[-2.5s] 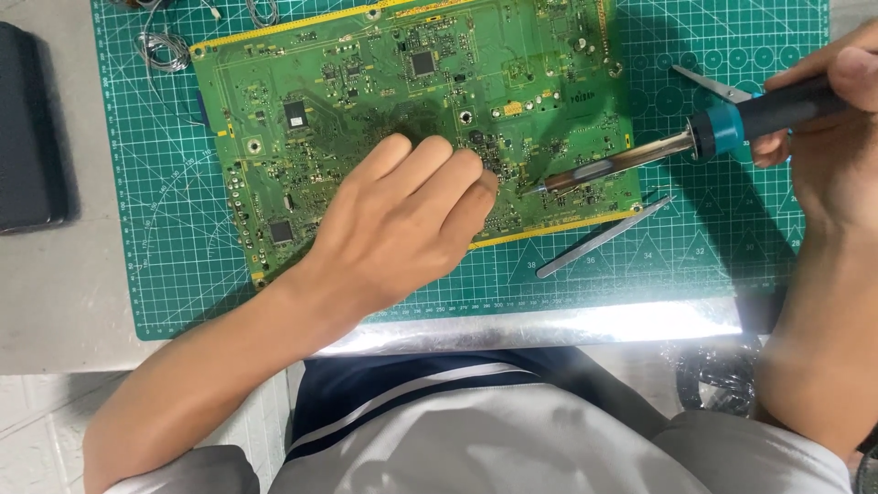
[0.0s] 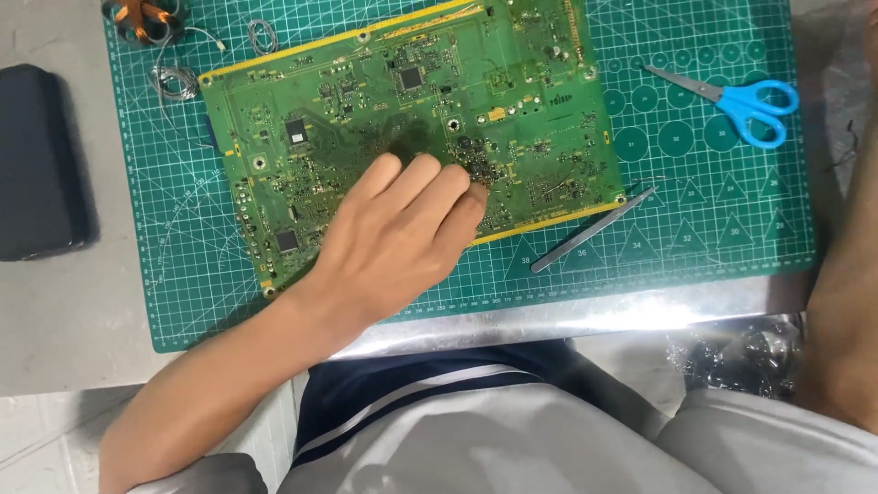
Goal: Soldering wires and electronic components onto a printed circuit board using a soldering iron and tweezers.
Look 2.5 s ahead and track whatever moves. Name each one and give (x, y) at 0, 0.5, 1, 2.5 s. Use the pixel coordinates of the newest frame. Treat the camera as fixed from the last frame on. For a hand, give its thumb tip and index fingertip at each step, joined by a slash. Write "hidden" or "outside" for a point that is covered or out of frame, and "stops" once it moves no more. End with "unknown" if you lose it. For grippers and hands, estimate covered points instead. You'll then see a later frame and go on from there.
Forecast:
left hand: (464, 173)/(457, 205) (452, 185)/(455, 199) (441, 199)/(445, 204) (422, 205)/(411, 226)

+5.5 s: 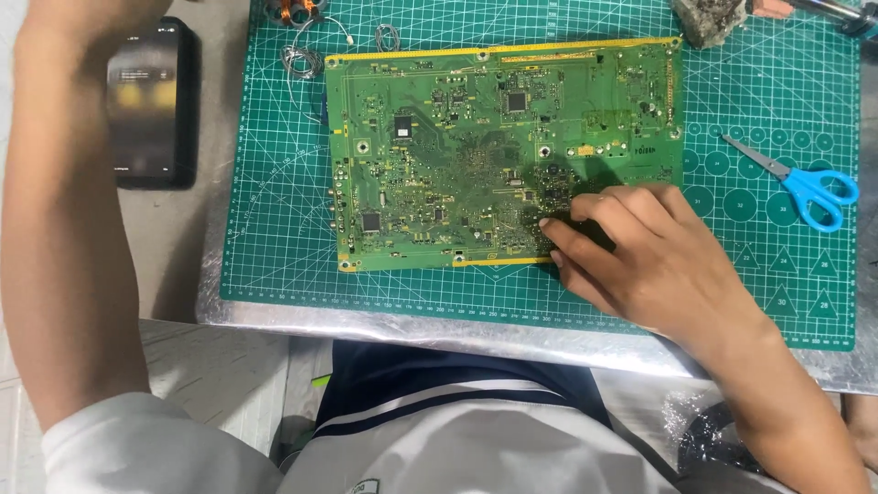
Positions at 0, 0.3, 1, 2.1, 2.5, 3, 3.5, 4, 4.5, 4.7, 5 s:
blue-handled scissors: (797, 180) (797, 180) (797, 180) (806, 194) (698, 304) (599, 304) (588, 294) (584, 294) (822, 226) (805, 227) (788, 221)
right hand: (557, 259)/(556, 225) (557, 258)/(552, 223) (571, 250)/(564, 216) (820, 236)/(839, 223) (700, 349)/(688, 342) (600, 330)/(625, 366) (592, 318)/(617, 355) (584, 319)/(620, 359) (801, 259)/(839, 276) (811, 250)/(857, 261) outside/(866, 177)

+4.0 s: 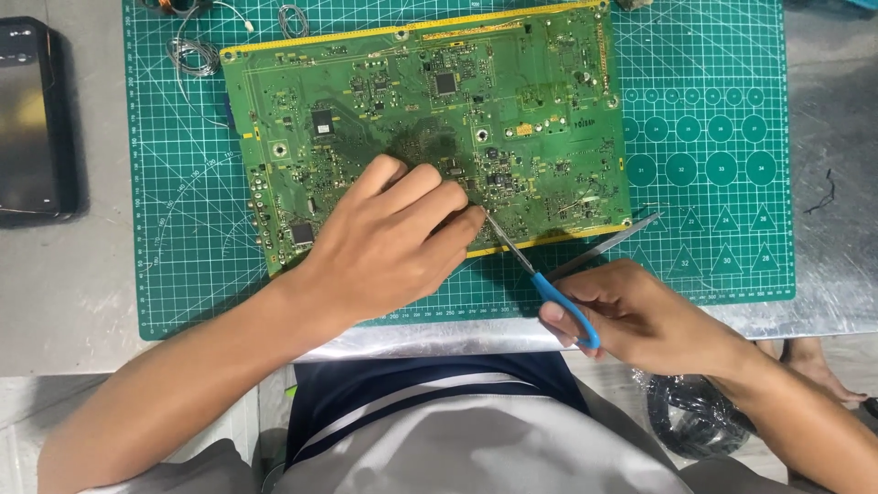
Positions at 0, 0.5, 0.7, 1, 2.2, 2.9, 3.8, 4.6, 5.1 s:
teal and black soldering iron: hidden hidden hidden hidden outside (703, 90) (654, 186) stops
blue-handled scissors: (543, 284) (767, 182) (757, 184) (737, 179) stops
small coil of solder wire: (292, 21) (292, 21) (292, 21) (292, 21) (292, 21) outside (426, 220) hidden hidden
left hand: (472, 208)/(472, 212) (407, 178)/(419, 168) (446, 269)/(456, 206) (446, 280)/(468, 219) outside outside (443, 209)/(442, 224) (425, 182)/(413, 219) (423, 184)/(415, 223)
right hand: (545, 313)/(585, 349) (747, 216)/(782, 228) (754, 206)/(797, 213) (822, 103)/(799, 128) outside outside/(771, 41) (822, 116)/(740, 142) (818, 128)/(730, 145) (815, 132)/(731, 144)

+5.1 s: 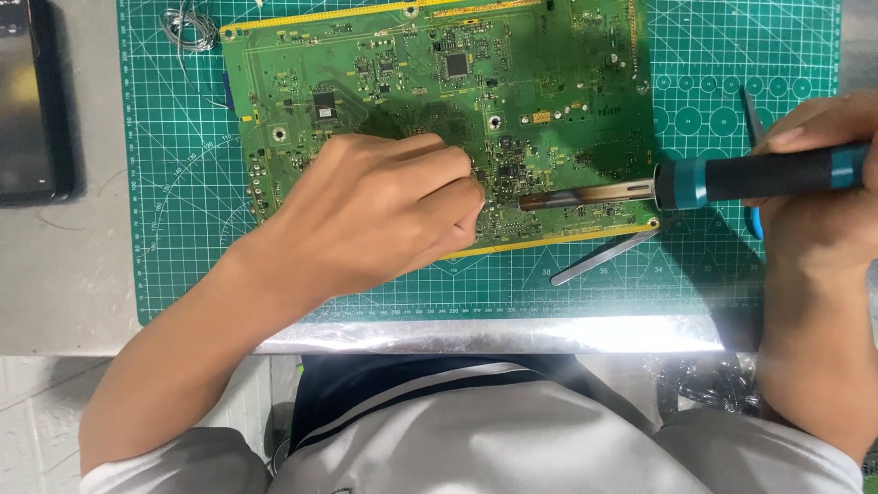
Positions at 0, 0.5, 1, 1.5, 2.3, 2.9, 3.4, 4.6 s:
teal and black soldering iron: (682, 184) (681, 184) (727, 175) (839, 79) (831, 65) (815, 100) (794, 107) (720, 163)
metal tweezers: (604, 255) (604, 255) (604, 255) (604, 255) (527, 307) (436, 137) (424, 186) (395, 291)
left hand: (434, 178)/(424, 221) (441, 180)/(423, 224) (410, 140)/(370, 91) (660, 448)/(574, 397) (531, 321)/(559, 302) (443, 155)/(445, 139) (432, 164)/(457, 197) (400, 361)/(414, 370)
right hand: outside/(779, 141) outside/(777, 140) outside/(816, 129) outside outside outside outside/(862, 109) (847, 127)/(803, 111)

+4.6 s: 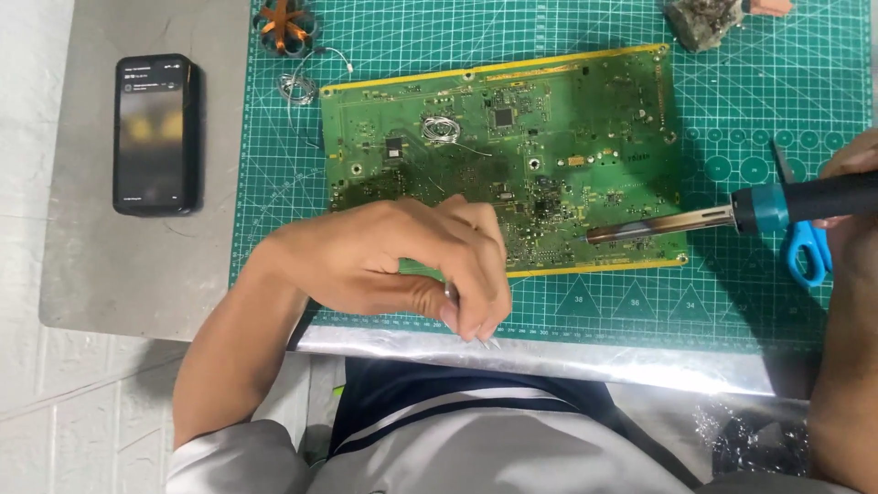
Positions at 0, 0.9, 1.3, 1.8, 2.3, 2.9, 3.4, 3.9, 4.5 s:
teal and black soldering iron: (760, 209) (759, 208) (757, 210) (705, 213) (704, 213) (733, 215) (740, 215) (745, 217) outside
metal tweezers: (451, 291) (452, 325) (487, 199) (499, 179) (491, 169) (516, 156) (519, 157) (524, 158) (518, 77)
left hand: (461, 326)/(470, 337) (464, 339)/(469, 365) (491, 198)/(486, 177) (512, 175)/(494, 180) (505, 165)/(482, 175) (524, 145)/(515, 144) (526, 143)/(518, 136) (529, 147)/(516, 147) (529, 95)/(479, 111)
right hand: outside/(843, 163) outside/(839, 161) outside/(848, 164) outside/(801, 171) outside/(801, 171) outside/(823, 169) outside/(835, 170) outside/(842, 172) outside

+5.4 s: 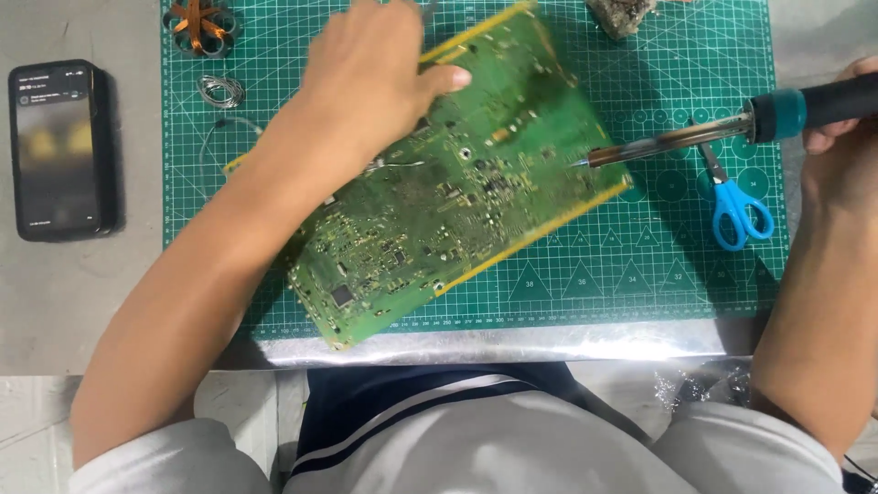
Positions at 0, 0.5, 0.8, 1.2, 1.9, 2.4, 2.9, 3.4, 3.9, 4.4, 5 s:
teal and black soldering iron: (777, 115) (710, 104) (665, 115) (649, 123) (625, 158) (632, 165) (634, 160) stops
metal tweezers: hidden hidden (292, 83) (332, 128) (366, 123) (385, 105) (400, 112) (399, 117) (381, 105) (394, 110) (396, 116)
large green circuit board: (428, 173) (382, 169) stops
right hand: outside/(839, 86) (833, 60)/(774, 58) (810, 55)/(731, 69) (782, 63)/(727, 72) (673, 142)/(677, 122) (680, 165)/(680, 134) (687, 159)/(681, 131) (687, 158)/(685, 134) (687, 158)/(674, 155) (681, 158)/(667, 171) (696, 157)/(685, 137)

